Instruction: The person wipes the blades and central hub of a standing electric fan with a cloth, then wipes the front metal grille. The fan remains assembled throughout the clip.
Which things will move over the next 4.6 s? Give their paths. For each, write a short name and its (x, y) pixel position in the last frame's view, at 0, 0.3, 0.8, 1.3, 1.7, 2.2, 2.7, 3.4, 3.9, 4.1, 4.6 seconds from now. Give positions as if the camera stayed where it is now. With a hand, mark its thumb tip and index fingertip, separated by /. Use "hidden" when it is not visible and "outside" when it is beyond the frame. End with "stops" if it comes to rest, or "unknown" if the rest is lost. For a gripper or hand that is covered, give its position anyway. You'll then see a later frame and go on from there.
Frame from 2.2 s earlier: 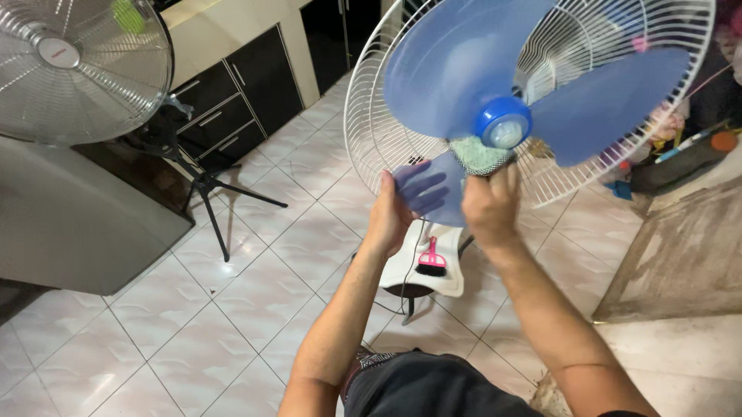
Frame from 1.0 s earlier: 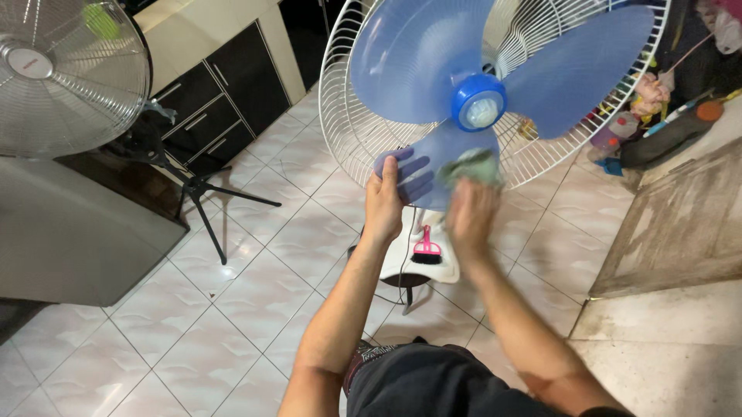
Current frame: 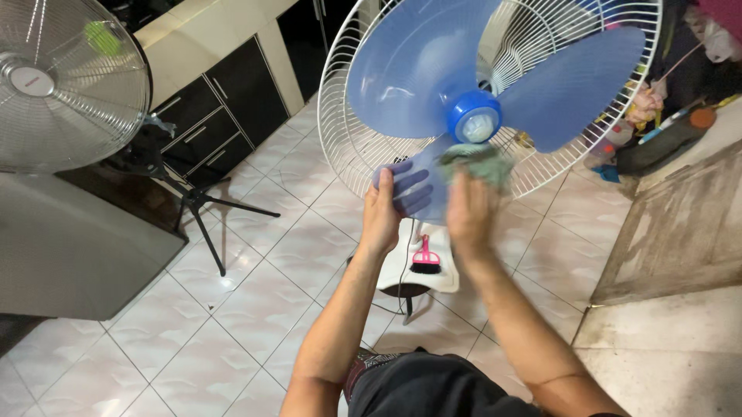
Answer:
green cleaning cloth: (477, 164) (466, 152) (423, 166) (569, 194) (449, 170) (594, 153) (536, 165) (603, 159) (531, 138) (553, 168) (534, 147)
left hand: (383, 173)/(407, 169) (376, 172)/(400, 169) (381, 171)/(403, 167) (378, 171)/(402, 166) (374, 171)/(398, 167) (402, 180)/(400, 164) (402, 176)/(401, 162) stops
right hand: (449, 186)/(455, 164) (451, 171)/(446, 153) (418, 182)/(416, 168) (533, 209)/(537, 207) (454, 192)/(446, 180) (547, 173)/(576, 156) (555, 175)/(562, 151) (594, 168)/(604, 147) (512, 165)/(516, 142) (577, 171)/(588, 147) (524, 167)/(523, 141)

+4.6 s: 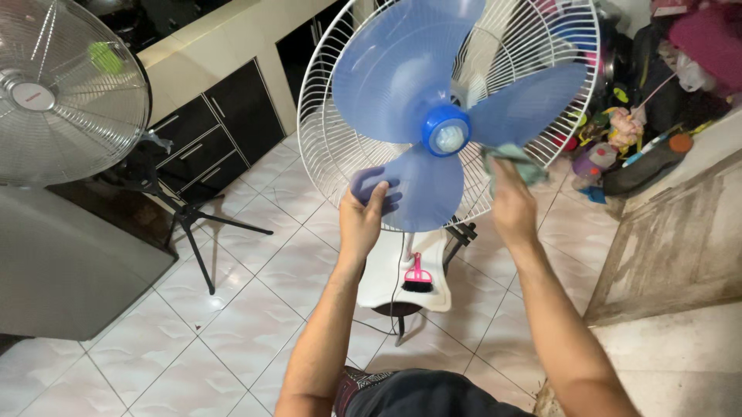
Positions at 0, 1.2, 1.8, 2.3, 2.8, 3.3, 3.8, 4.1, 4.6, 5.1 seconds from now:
green cleaning cloth: (514, 163) (422, 64) (478, 4) outside (482, 25) (435, 116) (472, 93) (467, 91) (370, 138) (454, 19)
right hand: (505, 183)/(504, 158) (426, 120)/(399, 80) (444, 58)/(441, 17) (454, 42)/(446, 8) (407, 91)/(439, 16) (448, 137)/(434, 129) (455, 127)/(448, 113) (445, 121)/(445, 115) (381, 165)/(360, 130) (475, 27)/outside

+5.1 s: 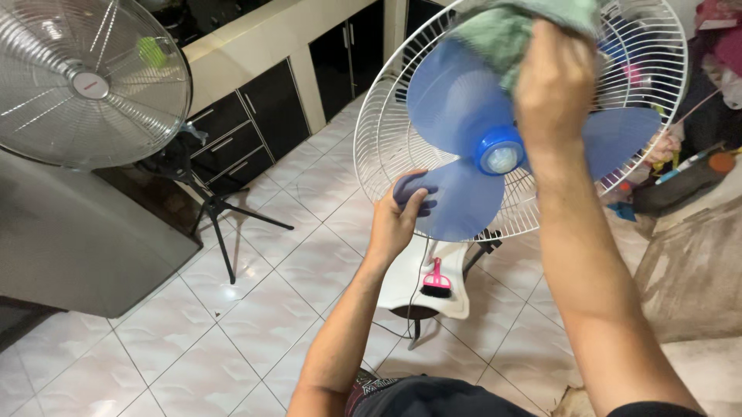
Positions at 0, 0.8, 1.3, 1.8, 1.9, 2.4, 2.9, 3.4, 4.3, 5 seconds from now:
green cleaning cloth: (516, 31) (455, 132) (549, 225) (474, 219) (467, 222) (588, 242) (432, 198) (575, 248) (645, 227) (595, 148)
left hand: (423, 192)/(425, 175) (420, 192)/(422, 173) (421, 191)/(387, 166) (435, 201)/(402, 168) (433, 201)/(401, 169) (435, 206)/(404, 176) (444, 214)/(394, 170) (437, 208)/(401, 170) (439, 203)/(401, 156) (517, 178)/(518, 133)
right hand: (537, 40)/(536, 12) (444, 168)/(448, 170) (558, 231)/(555, 213) (472, 199)/(453, 189) (471, 209)/(452, 199) (625, 266)/(608, 237) (461, 194)/(445, 190) (600, 261)/(589, 237) (701, 244)/(677, 205) (614, 138)/(572, 147)

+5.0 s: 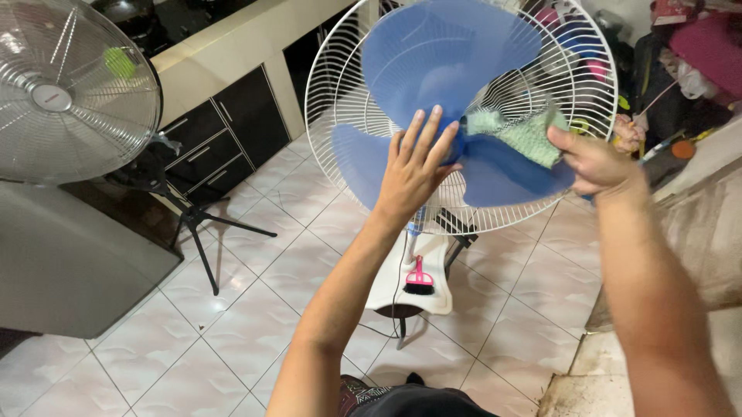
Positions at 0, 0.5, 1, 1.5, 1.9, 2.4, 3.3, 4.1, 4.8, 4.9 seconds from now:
green cleaning cloth: (527, 134) (495, 248) (522, 120) (497, 238) (608, 109) (497, 217) (352, 166) (359, 107) (392, 124) (397, 111)
white standing fan with blue blades: (443, 139) (433, 140) (440, 138) (440, 141) (445, 146) (440, 144) (425, 145) (442, 144) (438, 139) (440, 137)
left hand: (460, 167)/(453, 123) (453, 161)/(436, 121) (457, 164)/(452, 127) (458, 164)/(449, 127) (466, 169)/(461, 133) (463, 165)/(452, 131) (343, 146)/(338, 137) (337, 115)/(370, 105) (352, 87)/(380, 89) (355, 79)/(383, 77)
right hand: (542, 123)/(509, 135) (530, 234)/(504, 220) (518, 137)/(520, 123) (534, 228)/(506, 208) (562, 131)/(576, 114) (522, 208)/(507, 190) (425, 164)/(443, 137) (414, 161)/(425, 124) (420, 161)/(418, 128) (422, 162)/(420, 128)

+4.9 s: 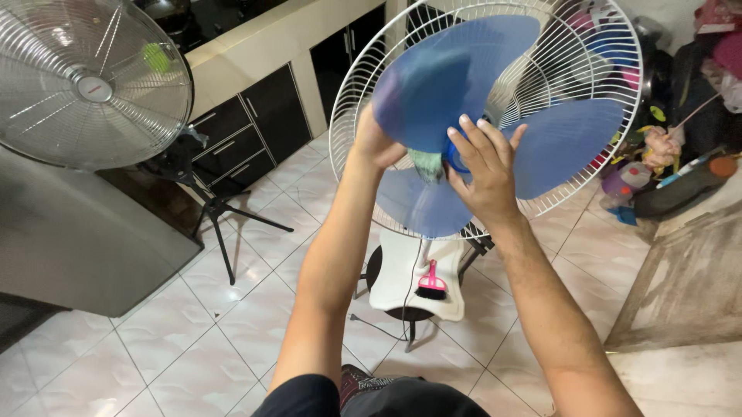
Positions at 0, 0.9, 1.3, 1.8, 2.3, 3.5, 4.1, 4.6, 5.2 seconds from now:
green cleaning cloth: (427, 116) (437, 123) (424, 57) (443, 189) (502, 34) (370, 193) (378, 127) (388, 56) (425, 228)
white standing fan with blue blades: (470, 145) (473, 145) (472, 146) (461, 146) (472, 146) (480, 158) (479, 144) (474, 141) (466, 155)
left hand: (386, 82)/(415, 81) (403, 84)/(427, 82) (402, 83)/(417, 59) (416, 171)/(434, 134) (341, 91)/(354, 84) (298, 124)/(358, 112) (344, 126)/(358, 106) (304, 113)/(354, 108) (327, 119)/(350, 113)
right hand: (448, 168)/(449, 134) (449, 164)/(452, 133) (446, 163)/(451, 132) (452, 198)/(449, 159) (572, 46)/(555, 35) (368, 199)/(373, 188) unknown

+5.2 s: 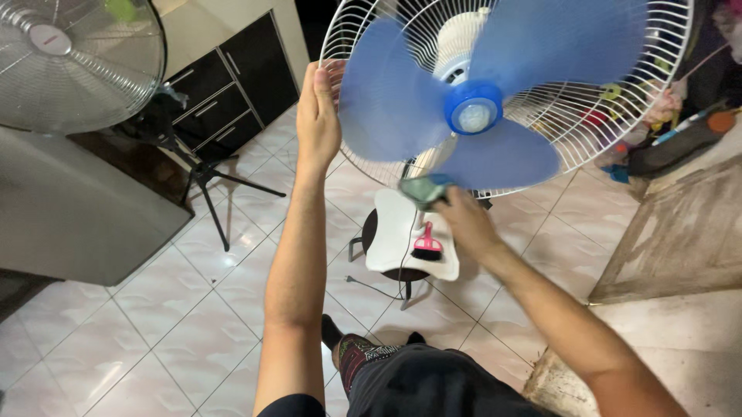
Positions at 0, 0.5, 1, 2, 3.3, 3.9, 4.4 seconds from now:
green cleaning cloth: (425, 190) (628, 53) outside (505, 176) (539, 186) (417, 261) (353, 348)
white standing fan with blue blades: (473, 109) (478, 99) (482, 100) (487, 95) (478, 105) (504, 105) (504, 105)
left hand: (318, 69)/(343, 63) (324, 64)/(348, 62) (328, 57)/(348, 58) (329, 72)/(353, 65) (337, 118)/(360, 100) (362, 234)/(369, 219) (334, 352)/(341, 342)
right hand: (440, 207)/(436, 196) (676, 57)/(685, 37) (586, 8)/outside (489, 173)/(483, 171) (536, 182)/(528, 181) (413, 270)/(407, 259) (387, 334)/(383, 341)

